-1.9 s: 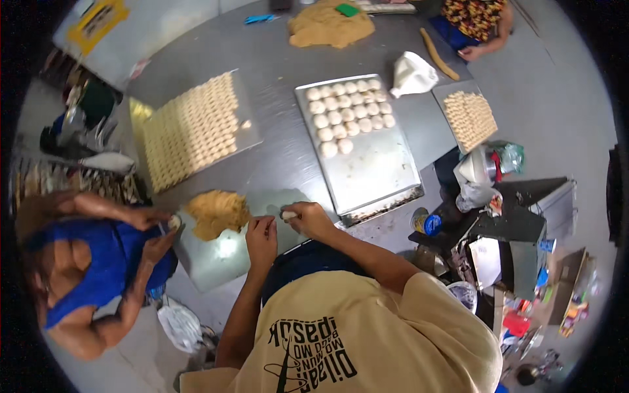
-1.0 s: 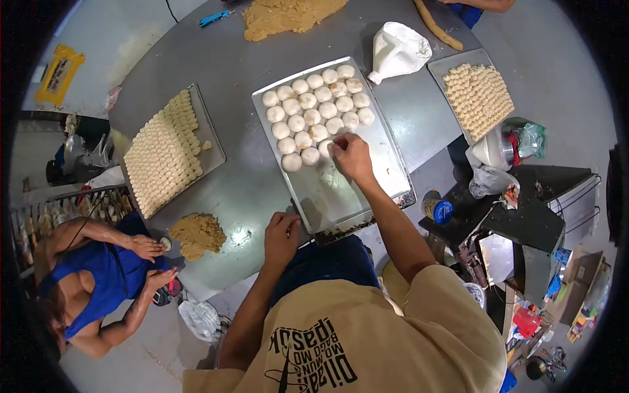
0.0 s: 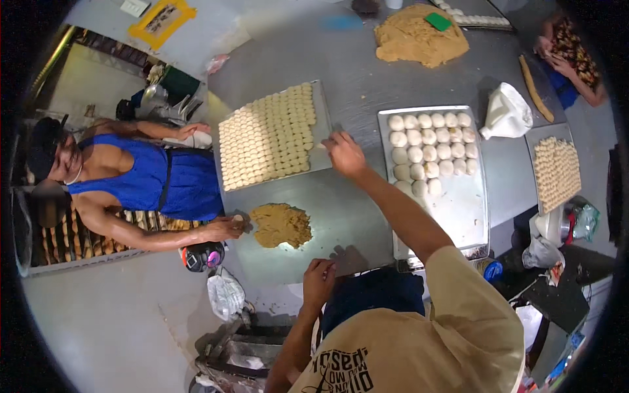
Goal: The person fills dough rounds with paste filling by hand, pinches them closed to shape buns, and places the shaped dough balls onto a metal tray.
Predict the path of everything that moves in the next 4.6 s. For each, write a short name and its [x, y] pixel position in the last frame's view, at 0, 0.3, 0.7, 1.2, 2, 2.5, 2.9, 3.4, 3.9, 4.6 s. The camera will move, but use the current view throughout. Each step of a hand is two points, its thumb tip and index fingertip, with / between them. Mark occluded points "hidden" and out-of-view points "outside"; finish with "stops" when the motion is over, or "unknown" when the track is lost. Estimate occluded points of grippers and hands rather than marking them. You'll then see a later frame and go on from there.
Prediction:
white dough round: [320, 146] [318, 159] [296, 225] [283, 261] [273, 270] [280, 274] [280, 272] [293, 259] [307, 253] [322, 249]
small lump of brown paste filling: hidden hidden hidden hidden [314, 229] [305, 235] [310, 236] [338, 240] [376, 245] [346, 242]
left hand: [335, 266]/[335, 262] [308, 269]/[310, 266] [292, 230]/[300, 225] [285, 266]/[286, 264] [276, 269]/[277, 266] [281, 272]/[282, 269] [281, 270]/[282, 268] [295, 259]/[296, 257] [310, 254]/[309, 249] [323, 250]/[325, 242]
right hand: [333, 153]/[326, 144] [320, 163]/[317, 157] [300, 230]/[300, 223] [312, 259]/[315, 249] [318, 237]/[321, 232] [311, 250]/[303, 236] [316, 246]/[312, 239] [343, 236]/[347, 231] [379, 230]/[368, 232] [338, 257]/[339, 231]

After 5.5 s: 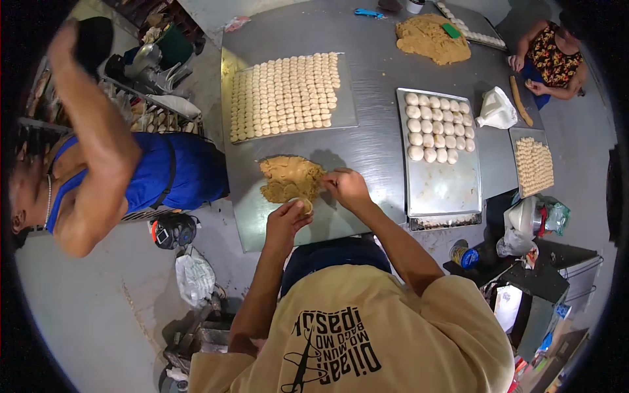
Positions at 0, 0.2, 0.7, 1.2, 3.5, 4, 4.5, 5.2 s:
white dough round: [303, 205] [298, 205] [329, 194] [359, 185] [342, 197] [352, 202] [348, 200] [349, 191]
small lump of brown paste filling: [303, 205] [298, 205] [329, 196] [358, 185] [342, 196] [351, 203] [349, 198] hidden
left hand: [301, 202]/[305, 201] [293, 204]/[298, 200] [325, 198]/[330, 185] [356, 187]/[356, 174] [339, 200]/[339, 194] [343, 201]/[348, 190] [344, 200]/[350, 193] [345, 186]/[350, 188]
right hand: [323, 189]/[323, 178] [319, 180]/[323, 177] [337, 196]/[331, 187] [366, 191]/[363, 178] [347, 207]/[345, 192] [358, 206]/[352, 191] [354, 206]/[348, 190] [354, 191]/[352, 182]

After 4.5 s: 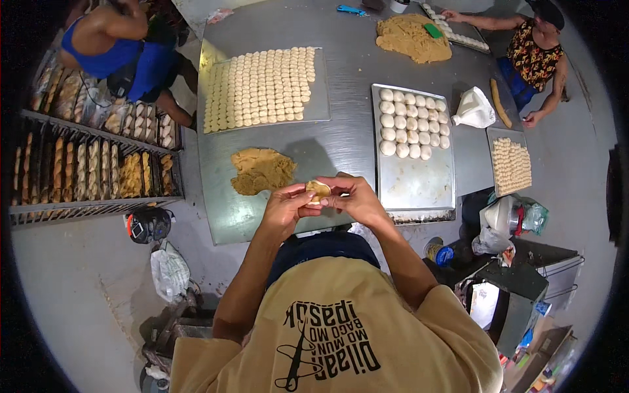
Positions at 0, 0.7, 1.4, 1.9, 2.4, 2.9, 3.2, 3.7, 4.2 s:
white dough round: [316, 192] [319, 183] [320, 178] [325, 178] [322, 179] [322, 182] [324, 178] hidden hidden
left hand: [312, 192]/[318, 185] [315, 179]/[320, 181] [320, 186]/[320, 176] [322, 183]/[324, 174] [318, 190]/[320, 179] [317, 186]/[317, 180] [321, 191]/[324, 181] [300, 200]/[306, 190] [288, 218]/[292, 213]
right hand: [322, 198]/[317, 182] [324, 184]/[322, 175] [322, 181]/[322, 176] [327, 181]/[323, 162] [327, 183]/[326, 161] [329, 185]/[325, 178] [328, 185]/[327, 181] [308, 159]/[316, 139] [325, 200]/[323, 189]

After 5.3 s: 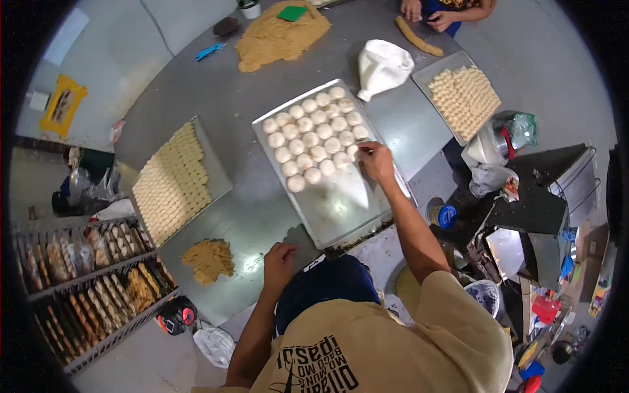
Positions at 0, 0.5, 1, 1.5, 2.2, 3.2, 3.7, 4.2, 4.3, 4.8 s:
white dough round: hidden [223, 190] [202, 219] [197, 273] [229, 305] [229, 304] [225, 279] [235, 270] [234, 269] [224, 275]
small lump of brown paste filling: hidden hidden hidden hidden hidden [229, 253] [264, 248] hidden hidden hidden
left hand: [292, 252]/[295, 247] [249, 280]/[250, 274] [215, 282]/[216, 276] [190, 277]/[194, 269] [227, 304]/[229, 301] [224, 302]/[227, 300] [222, 283]/[224, 277] [235, 272]/[236, 264] [234, 272]/[235, 264] [220, 276]/[221, 267]
right hand: [364, 152]/[362, 145] [225, 187]/[222, 183] [205, 214]/[206, 210] [200, 273]/[200, 267] [233, 255]/[220, 245] [227, 253]/[232, 249] [253, 237]/[253, 232] [260, 205]/[261, 230] [253, 207]/[255, 233] [249, 241]/[254, 244]

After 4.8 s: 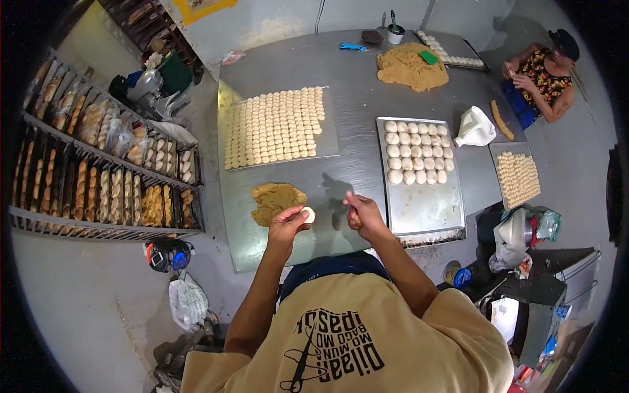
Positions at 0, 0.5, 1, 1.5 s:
white dough round: [308, 214] [322, 207] [321, 209] [265, 229]
small lump of brown paste filling: hidden [338, 205] [322, 209] [265, 229]
left hand: [306, 212]/[308, 207] [315, 206]/[319, 200] [318, 208]/[325, 206] [258, 225]/[265, 224]
right hand: [349, 196]/[347, 202] [336, 214]/[337, 199] [328, 214]/[327, 191] [302, 209]/[302, 200]

